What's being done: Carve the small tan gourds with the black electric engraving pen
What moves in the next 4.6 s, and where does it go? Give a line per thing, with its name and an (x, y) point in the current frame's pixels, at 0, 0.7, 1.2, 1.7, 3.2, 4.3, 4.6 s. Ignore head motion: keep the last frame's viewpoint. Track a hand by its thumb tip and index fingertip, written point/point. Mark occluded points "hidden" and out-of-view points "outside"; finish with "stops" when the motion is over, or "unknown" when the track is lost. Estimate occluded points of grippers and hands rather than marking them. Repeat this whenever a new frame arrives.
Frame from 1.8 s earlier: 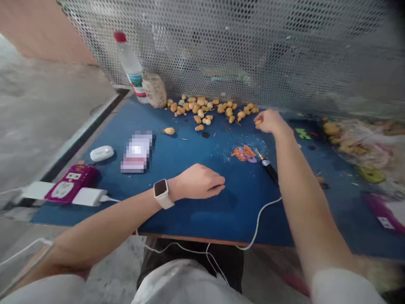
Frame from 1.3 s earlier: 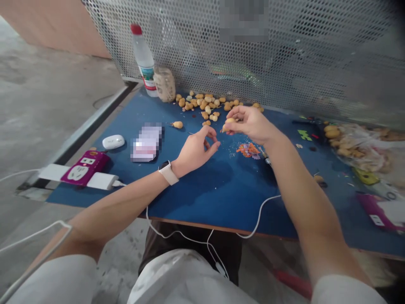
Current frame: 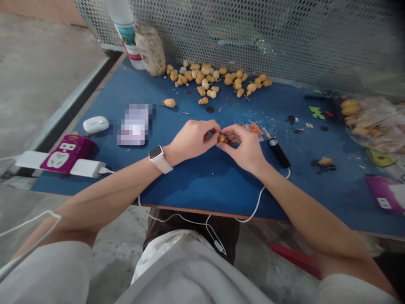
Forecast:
small tan gourd: (222, 138) (221, 143) (222, 142) (215, 137) hidden hidden (208, 135)
black electric engraving pen: (278, 152) (278, 152) (278, 152) hidden (232, 147) (234, 154) (233, 156)
white cable with inline switch: (245, 220) (245, 220) (245, 220) (245, 220) (248, 237) (241, 243) (241, 244)
thin pinkish engraving bit: (265, 131) (265, 131) (265, 131) hidden (223, 117) hidden hidden
left hand: (214, 133)/(218, 136) (213, 142)/(213, 143) (216, 141)/(217, 140) (217, 136)/(213, 137) (231, 129)/(233, 132) (236, 138)/(230, 137) (238, 139)/(226, 140)
right hand: (211, 142)/(219, 136) (217, 148)/(218, 144) (218, 147)/(225, 144) (251, 145)/(262, 137) (230, 134)/(223, 140) (225, 137)/(225, 137) (224, 139)/(230, 143)

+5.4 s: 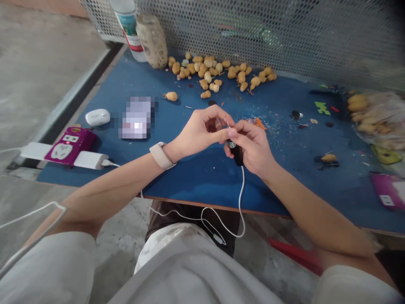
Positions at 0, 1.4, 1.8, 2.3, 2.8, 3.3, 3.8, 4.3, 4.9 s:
black electric engraving pen: (235, 150) (237, 150) (237, 151) (239, 141) (241, 139) (246, 134) (245, 145) (249, 136) (255, 136)
white cable with inline switch: (239, 236) (238, 236) (237, 237) (235, 234) (233, 232) (233, 230) (233, 235) (233, 229) (235, 215)
left hand: (241, 133)/(231, 129) (241, 134)/(231, 135) (240, 133)/(232, 131) (229, 129)/(218, 137) (237, 122)/(219, 127) (239, 121)/(219, 123) (240, 130)/(228, 130) (226, 138)/(224, 140) (229, 153)/(224, 155)
right hand: (226, 132)/(232, 138) (223, 134)/(229, 138) (220, 135)/(228, 139) (216, 140)/(225, 141) (221, 136)/(226, 136) (224, 128)/(229, 127) (223, 130)/(230, 132) (224, 133)/(231, 135) (233, 119)/(239, 118)

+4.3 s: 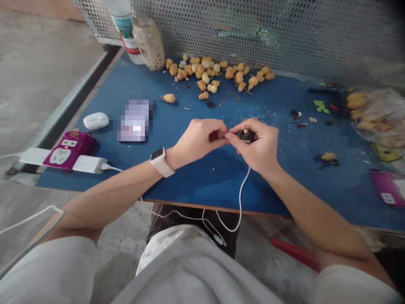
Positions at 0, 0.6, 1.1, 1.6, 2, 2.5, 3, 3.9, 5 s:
black electric engraving pen: (247, 137) (254, 137) (247, 123) (249, 128) (247, 130) (247, 129) (246, 130) (238, 143) (238, 144)
white cable with inline switch: (234, 231) (235, 216) (233, 220) (232, 222) (233, 223) (232, 223) (233, 224) (233, 233) (233, 233)
thin pinkish engraving bit: hidden (231, 124) (223, 120) (223, 120) (223, 120) (223, 120) (223, 120) hidden hidden
thin silver drill bit: (186, 108) (186, 108) (186, 108) (186, 108) (194, 108) (206, 107) (220, 106) (225, 121) (225, 123)
left hand: (224, 139)/(222, 142) (228, 153)/(223, 156) (224, 151)/(219, 155) (219, 154)/(218, 155) (187, 111)/(193, 109) (182, 111)/(188, 114) (213, 111)/(218, 110) (228, 117)/(221, 101) (232, 122)/(223, 108)
right hand: (223, 134)/(229, 136) (231, 120)/(237, 118) (228, 116)/(228, 119) (230, 116)/(231, 126) (226, 120)/(228, 128) (227, 120)/(228, 128) (227, 122)/(228, 128) (226, 130)/(223, 136) (224, 132)/(221, 140)

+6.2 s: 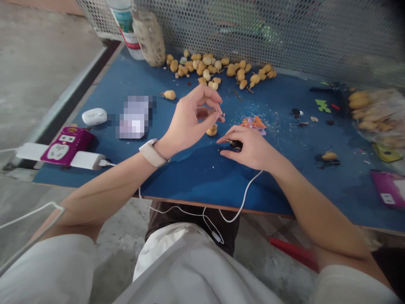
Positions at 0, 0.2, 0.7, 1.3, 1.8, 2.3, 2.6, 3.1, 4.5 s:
black electric engraving pen: (237, 144) (232, 146) (249, 142) (247, 142) (246, 142) (246, 140) (248, 139) (249, 132) (239, 135)
white cable with inline switch: (230, 220) (230, 222) (232, 232) (232, 231) (231, 232) (231, 232) (231, 232) (232, 226) (234, 216)
thin silver drill bit: (222, 117) (222, 117) (226, 124) (226, 122) (225, 127) (226, 122) (227, 119) (228, 114) (223, 129)
left hand: (227, 113)/(219, 106) (227, 110)/(219, 107) (228, 121)/(227, 120) (229, 121)/(226, 121) (225, 124)/(226, 126) (224, 126)/(229, 131) (224, 128)/(231, 131) (225, 117)/(227, 118) (219, 125)/(224, 131)
right hand: (219, 153)/(217, 148) (216, 150)/(216, 151) (218, 134)/(225, 134) (220, 133)/(226, 135) (218, 134)/(225, 135) (217, 135)/(230, 129) (221, 129)/(231, 129) (228, 127)/(230, 127) (228, 137)/(223, 132)

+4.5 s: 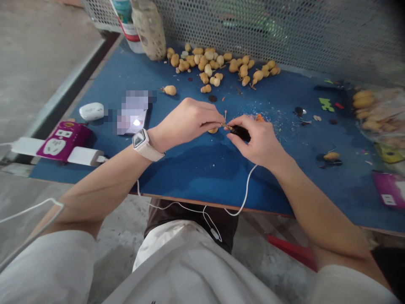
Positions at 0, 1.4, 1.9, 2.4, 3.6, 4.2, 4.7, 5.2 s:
black electric engraving pen: (240, 133) (240, 143) (239, 138) (240, 139) (237, 142) (234, 145) (238, 146) (240, 152)
white cable with inline switch: (234, 215) (236, 230) (235, 232) (236, 230) (233, 232) (231, 235) (227, 235) (225, 235)
thin silver drill bit: (224, 126) (226, 114) (233, 105) (235, 103) (228, 108) (223, 113) (231, 111) (235, 116)
left hand: (221, 122)/(225, 128) (237, 116)/(237, 105) (238, 120)/(237, 92) (237, 120)/(233, 92) (240, 117)/(237, 102) (246, 122)/(244, 106) (242, 120)/(234, 104) (246, 130)/(240, 107)
right hand: (229, 135)/(224, 129) (227, 129)/(234, 126) (238, 120)/(237, 123) (242, 115)/(238, 124) (236, 120)/(234, 128) (232, 125)/(227, 128) (231, 123)/(236, 124) (230, 133)/(237, 131)

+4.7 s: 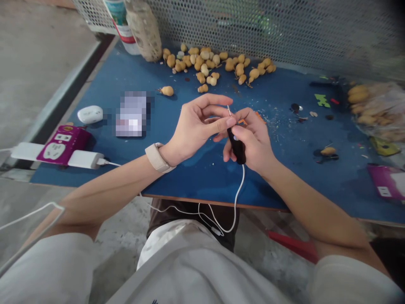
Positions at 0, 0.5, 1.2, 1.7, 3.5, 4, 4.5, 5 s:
black electric engraving pen: (237, 144) (239, 150) (236, 153) (238, 153) (255, 123) (274, 110) (279, 106) (259, 120)
white cable with inline switch: (228, 231) (226, 232) (226, 230) (225, 228) (219, 217) (216, 206) (206, 208) (218, 222)
thin silver drill bit: (228, 110) (232, 115) (228, 119) (232, 115) (260, 81) (289, 67) (294, 65) (253, 84)
left hand: (239, 118)/(231, 103) (244, 128)/(237, 106) (240, 134)/(241, 104) (243, 127)/(241, 112) (214, 225)/(215, 227) (211, 237)/(213, 234) (180, 298)/(204, 282) (228, 161)/(234, 145)
right hand: (228, 122)/(233, 123) (228, 131)/(235, 129) (226, 134)/(229, 134) (229, 130)/(232, 134) (251, 98)/(245, 98) (277, 82)/(273, 85) (280, 80)/(277, 82) (245, 100)/(243, 101)

